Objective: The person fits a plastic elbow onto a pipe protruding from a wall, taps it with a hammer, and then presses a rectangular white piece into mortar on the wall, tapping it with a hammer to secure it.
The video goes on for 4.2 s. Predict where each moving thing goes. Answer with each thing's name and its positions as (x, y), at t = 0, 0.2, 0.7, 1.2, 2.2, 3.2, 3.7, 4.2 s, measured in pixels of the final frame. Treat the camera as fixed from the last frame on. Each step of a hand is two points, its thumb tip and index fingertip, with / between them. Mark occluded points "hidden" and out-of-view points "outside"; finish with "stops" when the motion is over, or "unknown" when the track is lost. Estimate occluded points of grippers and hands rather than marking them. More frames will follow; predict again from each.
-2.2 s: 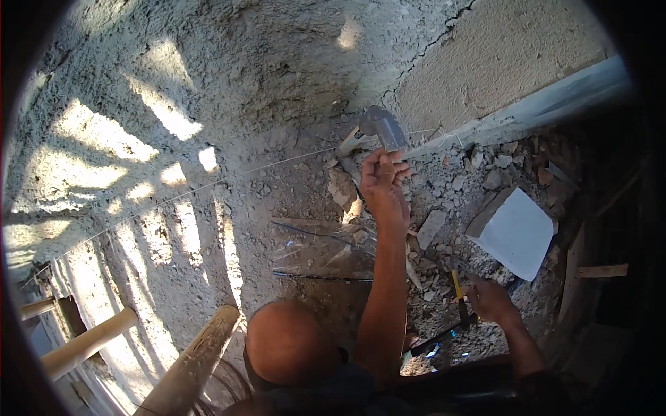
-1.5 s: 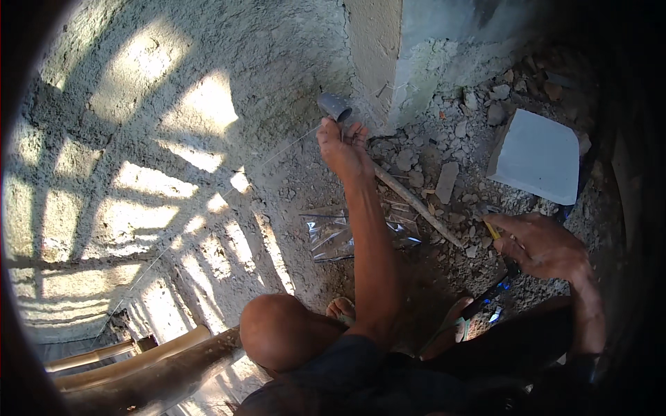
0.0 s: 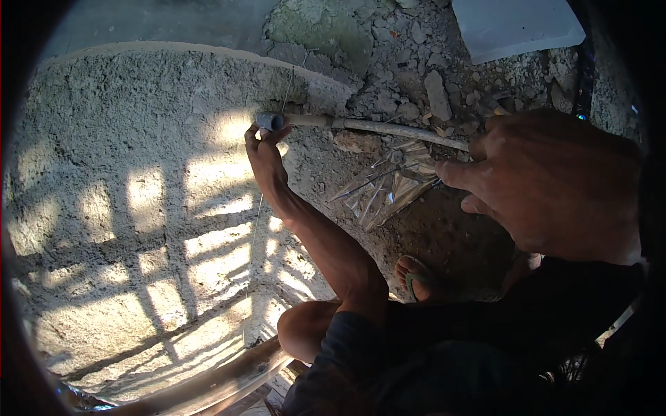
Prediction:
left hand: (266, 128)/(269, 120) (259, 150)/(247, 136) (257, 125)/(249, 128) (282, 115)/(277, 111) (437, 100)/(424, 83) (453, 111)/(450, 102) (417, 206)/(403, 200) (354, 361)/(332, 334)
right hand: (492, 217)/(485, 187) (478, 221)/(466, 182) (493, 213)/(482, 176) (467, 206)/(457, 170) (487, 182)/(456, 140) (503, 189)/(498, 159) (529, 182)/(545, 184) outside/(559, 406)

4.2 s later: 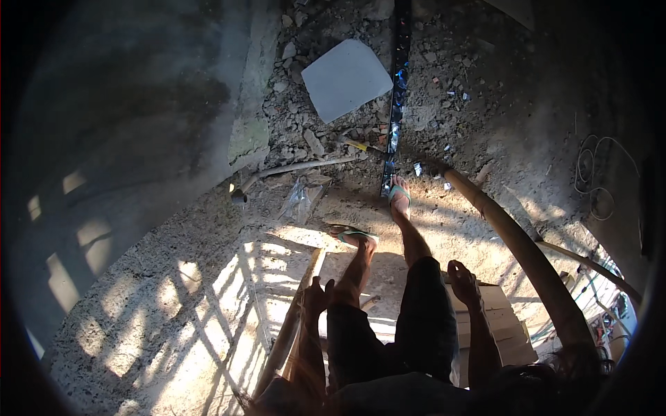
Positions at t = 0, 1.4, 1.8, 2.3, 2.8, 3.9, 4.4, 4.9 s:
left hand: (333, 281)/(318, 277) (384, 299)/(354, 298) (401, 297)/(372, 298) (417, 314)/(410, 310) (422, 320)/(412, 316) (426, 315)/(419, 307) (418, 304)/(404, 299) (411, 327)/(405, 318)
right hand: (448, 269)/(452, 262) (442, 273)/(462, 257) (447, 257)/(465, 244) (450, 261)/(466, 246) (450, 267)/(461, 252) (447, 236)/(452, 222) (424, 234)/(439, 224) (402, 244)/(409, 231)

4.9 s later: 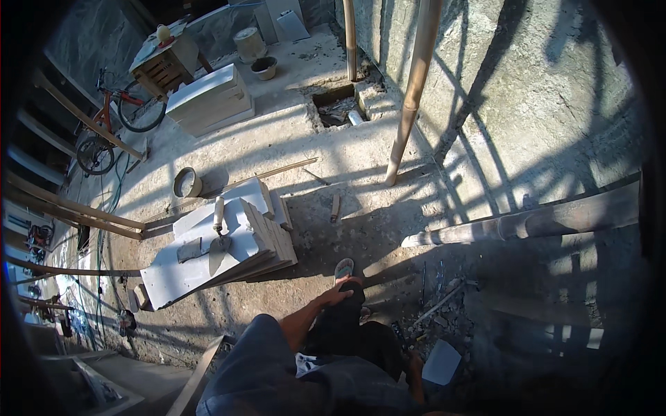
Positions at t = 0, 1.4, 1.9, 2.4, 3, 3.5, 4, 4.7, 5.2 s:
left hand: (353, 292)/(349, 278) (334, 253)/(332, 258) (335, 265)/(343, 271) (336, 246)/(344, 251) (329, 250)/(335, 261) (321, 255)/(328, 266) (306, 196)/(313, 209) (286, 107)/(290, 116) (248, 68)/(250, 76)
right hand: (412, 350)/(405, 352) (412, 230)/(409, 236) (392, 200)/(391, 208) (393, 186)/(392, 197) (406, 176)/(407, 186) (376, 146)/(379, 160) (369, 112)/(373, 123) (366, 76)/(364, 81) (333, 38)/(334, 43)

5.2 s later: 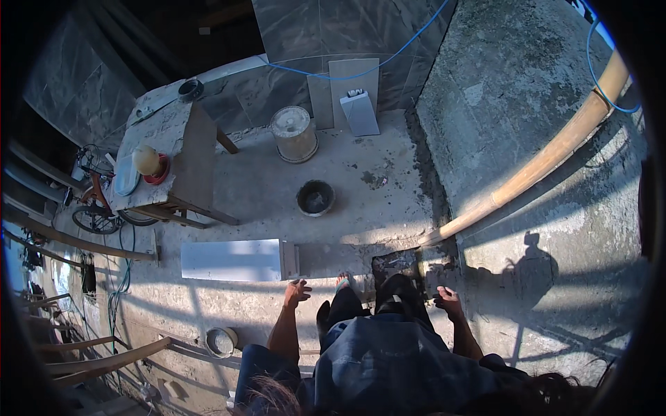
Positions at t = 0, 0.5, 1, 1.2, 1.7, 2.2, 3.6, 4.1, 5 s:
spool of white string: (355, 94) (355, 94) (355, 94) (355, 94) (355, 94) (355, 94) (355, 94) (352, 93) (327, 117)
left hand: (304, 278)/(306, 282) (337, 268)/(335, 264) (348, 215)/(344, 219) (356, 199)/(353, 202) (362, 162)/(358, 167) (357, 170)/(345, 180) (374, 159)/(364, 153) (349, 98)/(348, 91) (319, 121)/(322, 115)
right hand: (439, 289)/(436, 293) (425, 272)/(425, 269) (430, 164)/(427, 168) (430, 155)/(427, 160) (434, 170)/(432, 174) (411, 131)/(409, 134) (356, 103)/(361, 93) (357, 104)/(361, 92) (371, 125)/(370, 115)

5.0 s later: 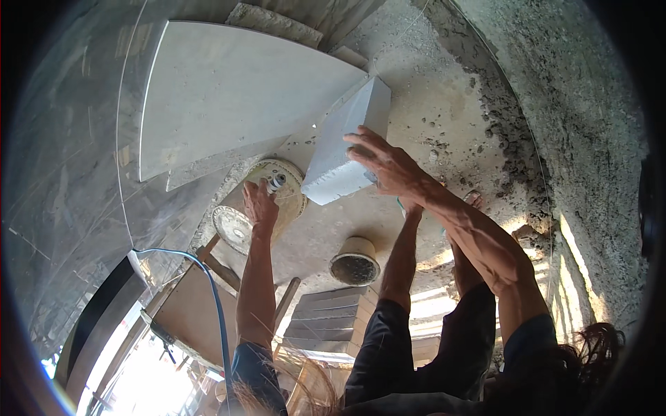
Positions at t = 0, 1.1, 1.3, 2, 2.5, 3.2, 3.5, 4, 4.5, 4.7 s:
rectangular white lightweight concrete block: (347, 146) (461, 176) (459, 207) (526, 232) (576, 192) (542, 100) (530, 84) (508, 58) (487, 43) (487, 41)
spool of white string: (276, 183) (338, 141) stops
left hand: (271, 196)/(265, 180) (425, 194)/(446, 207) (449, 217)/(470, 209) (486, 221)/(490, 196) (552, 178)/(542, 154) (532, 225)/(522, 214) (541, 220)/(532, 210) (542, 215)/(532, 207) (544, 208)/(534, 201) (544, 209)/(535, 204)
right hand: (374, 170)/(354, 152) (476, 218)/(510, 190) (480, 267)/(527, 232) (579, 345)/(595, 275) (596, 238)/(635, 191) (546, 114)/(561, 66) (528, 93)/(535, 48) (502, 59)/(505, 19) (475, 36)/outside (476, 36)/outside

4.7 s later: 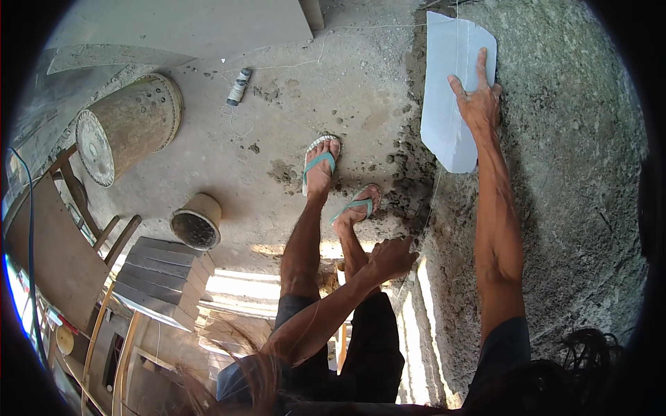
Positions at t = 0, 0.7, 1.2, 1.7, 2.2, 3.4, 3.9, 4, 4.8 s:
rectangular white lightweight concrete block: (457, 89) (458, 86) (460, 91) (457, 83) (452, 94) (449, 104) (460, 102) (458, 98) (453, 84)
left hand: (416, 255)/(408, 245) (418, 247)/(409, 236) (422, 243)/(413, 229) (423, 245)/(414, 235) (419, 247)/(411, 236) (416, 249)/(409, 235) (419, 248)/(410, 238) (418, 246)/(409, 233) (420, 239)/(411, 222)
right hand: (454, 79)/(483, 52) (455, 66)/(482, 45) (458, 78)/(483, 58) (459, 74)/(484, 51) (451, 107)/(477, 84) (449, 98)/(475, 79) (458, 98)/(483, 79) (458, 98)/(483, 78) (453, 77)/(476, 62)

